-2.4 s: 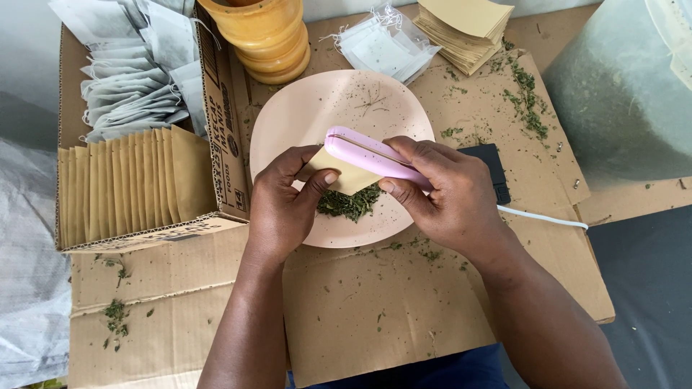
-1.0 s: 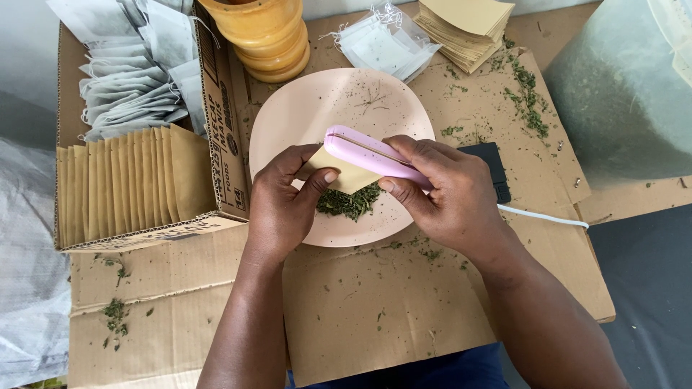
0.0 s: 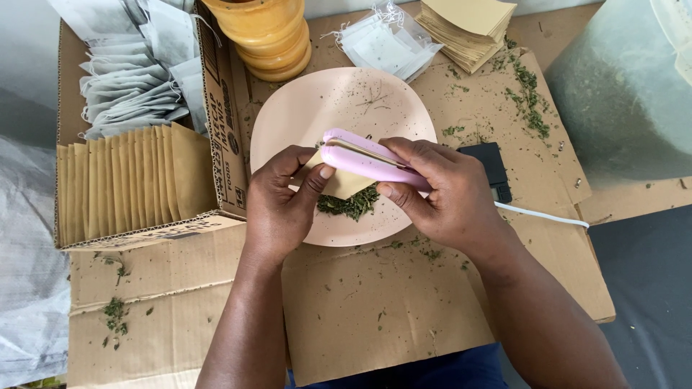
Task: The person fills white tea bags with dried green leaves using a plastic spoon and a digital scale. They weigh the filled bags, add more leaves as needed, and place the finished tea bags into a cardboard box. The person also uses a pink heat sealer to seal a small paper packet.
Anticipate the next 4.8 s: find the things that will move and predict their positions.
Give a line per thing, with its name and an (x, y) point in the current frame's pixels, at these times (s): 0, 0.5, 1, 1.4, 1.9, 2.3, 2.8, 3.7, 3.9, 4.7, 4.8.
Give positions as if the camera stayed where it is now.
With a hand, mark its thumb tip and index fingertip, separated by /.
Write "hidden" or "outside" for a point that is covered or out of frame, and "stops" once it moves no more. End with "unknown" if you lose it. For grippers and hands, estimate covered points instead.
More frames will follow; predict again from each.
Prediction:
pink heat sealer: (384, 162) (490, 83) (509, 102) (510, 103) (504, 103) stops
brown paper packet: (342, 177) (336, 157) (335, 157) (337, 156) (337, 157) (337, 158) (339, 157) (329, 172) (330, 172) (363, 169) (358, 163)
left hand: (326, 163)/(326, 162) (313, 159)/(312, 153) (313, 160)/(313, 153) (314, 159)/(313, 156) (315, 158)/(313, 157) (315, 160)/(313, 159) (315, 160)/(314, 151) (299, 153)/(288, 138) (301, 155)/(288, 141) (321, 167)/(321, 143) (313, 165)/(310, 142)
right hand: (382, 181)/(378, 143) (470, 101)/(507, 61) (502, 116)/(516, 99) (502, 116)/(516, 102) (504, 120)/(509, 83) (498, 125)/(502, 87) (504, 87)/(493, 76) (358, 192)/(349, 172) (365, 179)/(354, 157) (408, 141)/(409, 121) (421, 134)/(421, 114)

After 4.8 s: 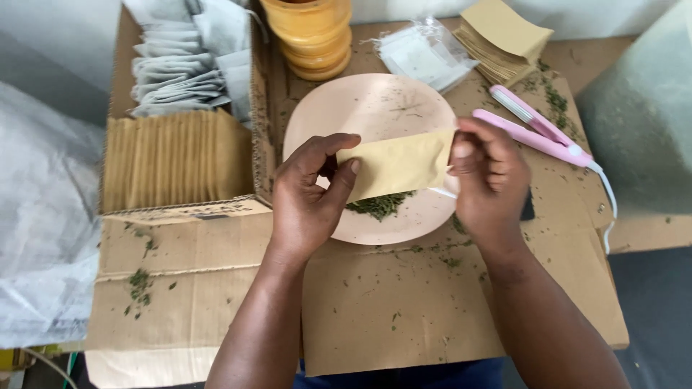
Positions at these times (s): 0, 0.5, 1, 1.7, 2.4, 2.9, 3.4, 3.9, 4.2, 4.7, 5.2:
brown paper packet: (395, 164) (188, 116) (213, 126) (230, 142) (240, 163) (238, 164) (240, 159) stops
left hand: (353, 162)/(356, 139) (154, 147)/(131, 136) (201, 159)/(195, 147) (221, 172)/(217, 181) (241, 147)/(243, 107) (241, 147)/(244, 115) (158, 79)/(178, 79) (144, 106)/(178, 119) (146, 110)/(185, 106) (155, 108)/(161, 108) (157, 105)/(155, 95)
right hand: (459, 143)/(461, 124) (451, 144)/(452, 124) (443, 150)/(443, 132) (444, 147)/(444, 131) (448, 146)/(448, 130) (449, 145)/(448, 130) (462, 142)/(457, 131) (475, 143)/(470, 130) stops

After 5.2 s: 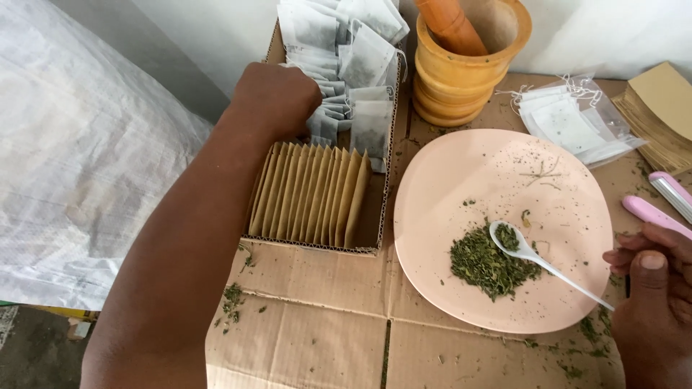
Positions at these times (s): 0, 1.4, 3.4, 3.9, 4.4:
white drawstring tea bag: (320, 129) (300, 135) outside (376, 119) (545, 287)
left hand: (283, 124)/(287, 117) (277, 112)/(286, 116) outside (355, 94)/(349, 64) (567, 281)/(576, 259)

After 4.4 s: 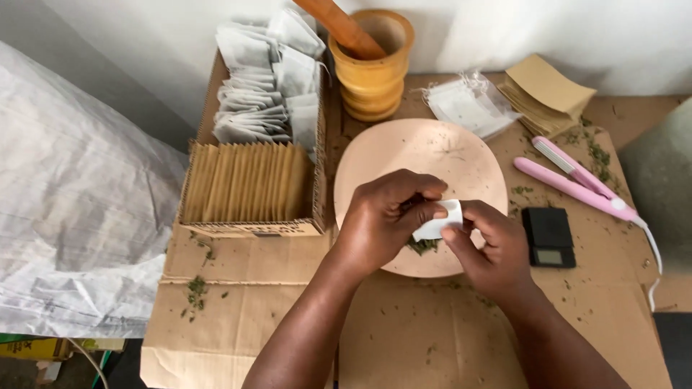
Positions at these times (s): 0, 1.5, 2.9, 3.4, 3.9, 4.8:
white drawstring tea bag: (437, 219) (422, 196) (422, 200) (422, 199) (429, 196) (424, 202)
left hand: (443, 206)/(443, 185) (410, 200)/(409, 182) (406, 195)/(413, 192) (396, 189)/(402, 170) (415, 203)/(418, 196) (413, 199)/(415, 196)
right hand: (446, 231)/(447, 210) (452, 191)/(451, 181) (454, 190)/(448, 186) (452, 191)/(447, 183) stops

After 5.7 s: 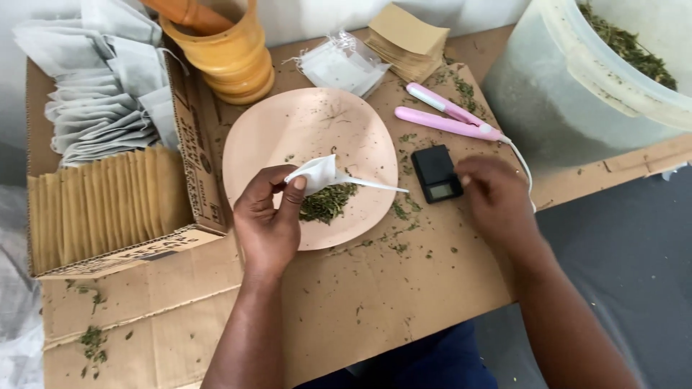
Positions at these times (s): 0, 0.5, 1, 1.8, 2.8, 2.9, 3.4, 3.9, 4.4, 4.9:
white drawstring tea bag: (315, 174) (318, 174) (318, 179) (325, 182) (342, 193) (342, 194) (351, 204) (369, 197) (450, 156) (443, 168)
left hand: (300, 178)/(300, 174) (303, 178)/(302, 174) (303, 180)/(305, 177) (312, 182)/(312, 181) (329, 196)/(329, 193) (330, 197)/(329, 193) (338, 199)/(337, 196) (336, 198)/(334, 180) (327, 192)/(325, 175) (345, 198)/(349, 185)
right hand: (465, 174)/(459, 174) (472, 192)/(459, 181) (490, 184)/(478, 176) (486, 183)/(476, 178) (369, 203)/(366, 178) (360, 199)/(359, 179) (366, 193)/(359, 188) (395, 181)/(393, 177) (468, 135)/(463, 137) (468, 150)/(463, 147)

